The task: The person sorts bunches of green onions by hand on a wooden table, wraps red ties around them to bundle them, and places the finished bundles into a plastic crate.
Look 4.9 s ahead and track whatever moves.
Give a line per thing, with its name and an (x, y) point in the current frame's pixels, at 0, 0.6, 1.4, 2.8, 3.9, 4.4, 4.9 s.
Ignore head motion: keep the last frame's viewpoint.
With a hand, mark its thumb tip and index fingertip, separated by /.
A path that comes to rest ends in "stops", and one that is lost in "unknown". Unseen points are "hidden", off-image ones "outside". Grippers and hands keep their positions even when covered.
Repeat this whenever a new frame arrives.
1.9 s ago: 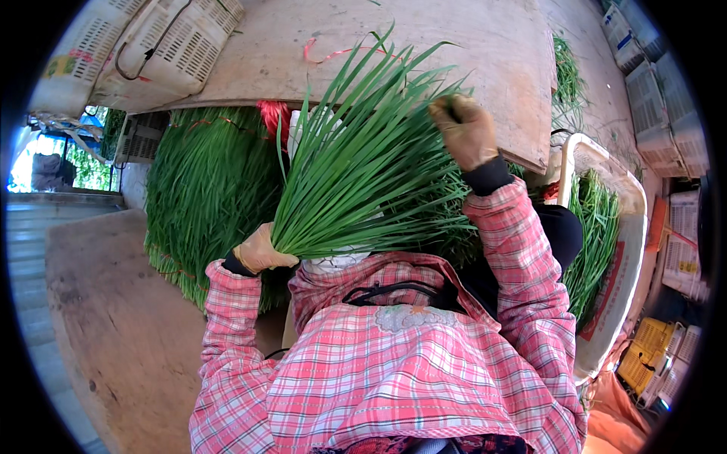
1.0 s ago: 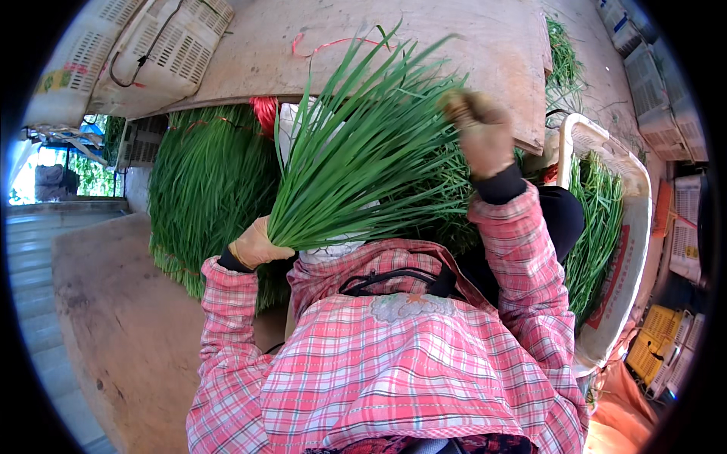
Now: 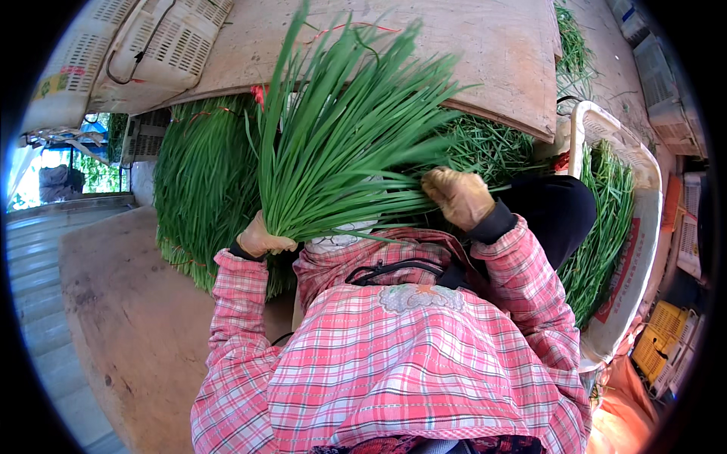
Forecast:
bunch of green onions: (335, 142) (338, 141) (380, 178) (353, 199) (377, 195) (372, 196) (377, 201)
left hand: (294, 244)/(297, 222) (285, 244)/(286, 220) (261, 219)/(287, 192) (260, 215)/(284, 189) (265, 219)/(282, 194) (272, 218)/(283, 194) (268, 217)/(290, 196)
right hand: (428, 189)/(427, 182) (428, 118)/(431, 112) (483, 162)/(483, 155) (373, 186)/(363, 173) (446, 174)/(444, 163) (427, 202)/(433, 191) (455, 185)/(449, 166)

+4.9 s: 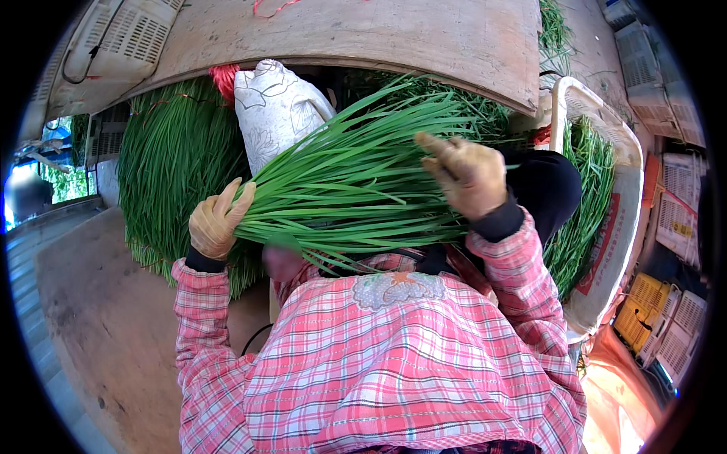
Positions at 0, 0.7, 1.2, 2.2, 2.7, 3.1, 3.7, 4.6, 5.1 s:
bunch of green onions: (346, 182) (351, 182) (347, 180) (357, 181) (353, 188) (341, 183) (219, 113) (231, 120) outside
left hand: (231, 208)/(252, 183) (229, 205)/(251, 185) (233, 203)/(254, 184) (230, 204)/(248, 185) (232, 202)/(250, 185) (219, 198)/(228, 161) (221, 244)/(230, 196) (244, 259)/(246, 218) (225, 60)/(220, 25)
right hand: (433, 162)/(426, 141) (408, 99)/(409, 90) (457, 140)/(456, 126) (445, 150)/(440, 144) (403, 116)/(403, 106) (484, 83)/(482, 82) (459, 115)/(459, 112) (288, 214)/(285, 172) outside

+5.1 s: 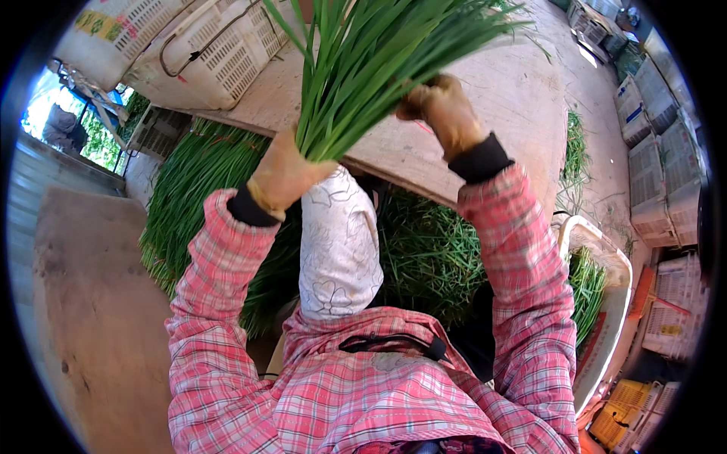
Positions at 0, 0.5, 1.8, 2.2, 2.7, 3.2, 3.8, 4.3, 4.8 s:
bunch of green onions: (369, 57) (388, 81) (408, 101) (408, 101) (408, 101) (408, 101) (409, 100) (411, 99) (415, 107)
red plastic tie: (423, 127) (423, 127) (423, 127) (423, 127) (421, 136) (424, 142) (361, 92) stops
left hand: (333, 160)/(339, 127) (373, 132)/(375, 126) (345, 133)/(347, 125) (341, 131)/(342, 120) (328, 138)/(324, 140) (342, 144)/(342, 138) (348, 149)/(345, 139) (345, 141)/(348, 140) (344, 95)/(334, 95)
right hand: (400, 77)/(394, 84) (423, 122)/(429, 116) (430, 146)/(433, 144) (430, 147)/(427, 143) (434, 152)/(438, 148) (436, 156)/(438, 151) (413, 136)/(399, 115) (414, 139)/(402, 116) (442, 151)/(448, 145)

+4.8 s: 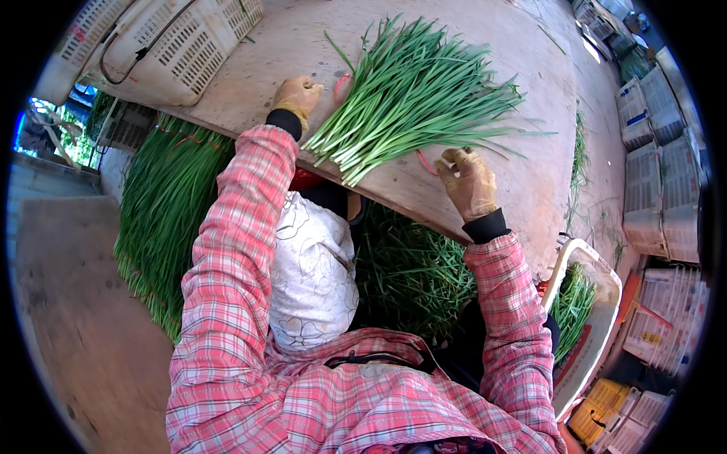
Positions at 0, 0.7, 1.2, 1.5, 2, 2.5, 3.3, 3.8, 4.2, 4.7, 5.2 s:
red plastic tie: (421, 159) (428, 163) (435, 166) stops
left hand: (323, 87)/(312, 85) (331, 92)/(333, 98) (343, 90)/(324, 92) (408, 158)/(376, 109) (407, 159)/(381, 110) (406, 160)/(381, 111) (265, 128)/(265, 114) (236, 250)/(234, 243) (239, 260)/(234, 250) (229, 212)/(228, 204) (394, 248)/(405, 231)
right hand: (439, 164)/(446, 156) (444, 179)/(445, 178) (458, 182)/(459, 178) (478, 144)/(481, 142) (447, 56)/(447, 48) (468, 54)/(468, 60) (466, 279)/(469, 287) (462, 284)/(463, 280) (449, 293)/(453, 291) (432, 301)/(443, 309) (526, 377)/(530, 377)

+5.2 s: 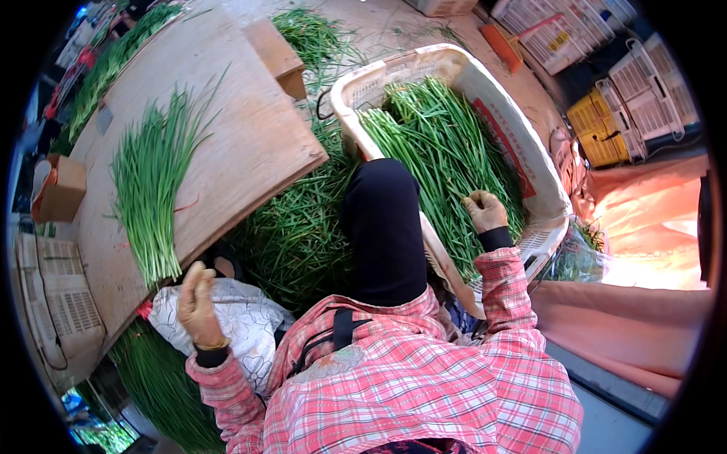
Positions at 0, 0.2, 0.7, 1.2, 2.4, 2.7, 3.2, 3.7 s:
bunch of green onions: (411, 170) (411, 170) (395, 151) (449, 153) (387, 157) (386, 155) (398, 165) (417, 163)
left hand: (202, 281)/(197, 266) (264, 266)/(263, 252) (283, 267)/(282, 254) (275, 262)/(274, 249) (284, 259)/(284, 249) stops
right hand: (465, 202)/(471, 197) (437, 198)/(447, 182) (380, 170)/(407, 138) (433, 161)/(449, 142) (363, 154)/(378, 133) (360, 153)/(374, 135) (374, 151)/(371, 143) (398, 158)/(393, 142)

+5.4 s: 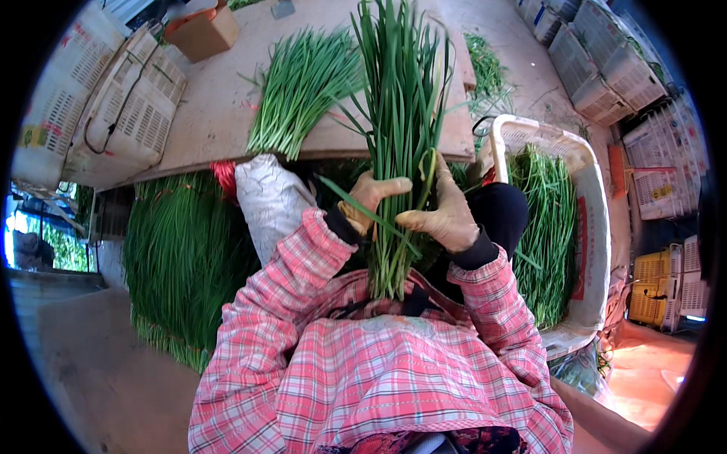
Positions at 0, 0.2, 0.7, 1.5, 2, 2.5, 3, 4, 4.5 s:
bunch of green onions: (398, 153) (393, 170) (422, 81) (358, 49) (278, 218) (270, 231) (267, 237) (258, 235) (269, 236)
withered yellow onion leaf: hidden hidden hidden hidden hidden (247, 224) (251, 226) (330, 170) (455, 151)
left hand: (406, 186)/(416, 174) (404, 181)/(411, 175) (440, 84)/(437, 67) outside/(364, 2) (191, 204)/(196, 199) (197, 224)/(202, 216) (204, 224)/(208, 218) (211, 219)/(214, 202) (208, 220)/(209, 206)
right hand: (400, 222)/(426, 148) (390, 207)/(422, 157) (420, 107)/(455, 57) (389, 115)/(406, 77) (452, 174)/(445, 177) (351, 222)/(354, 208) (416, 204)/(418, 190) (383, 122)/(365, 120) (531, 139)/(508, 124)

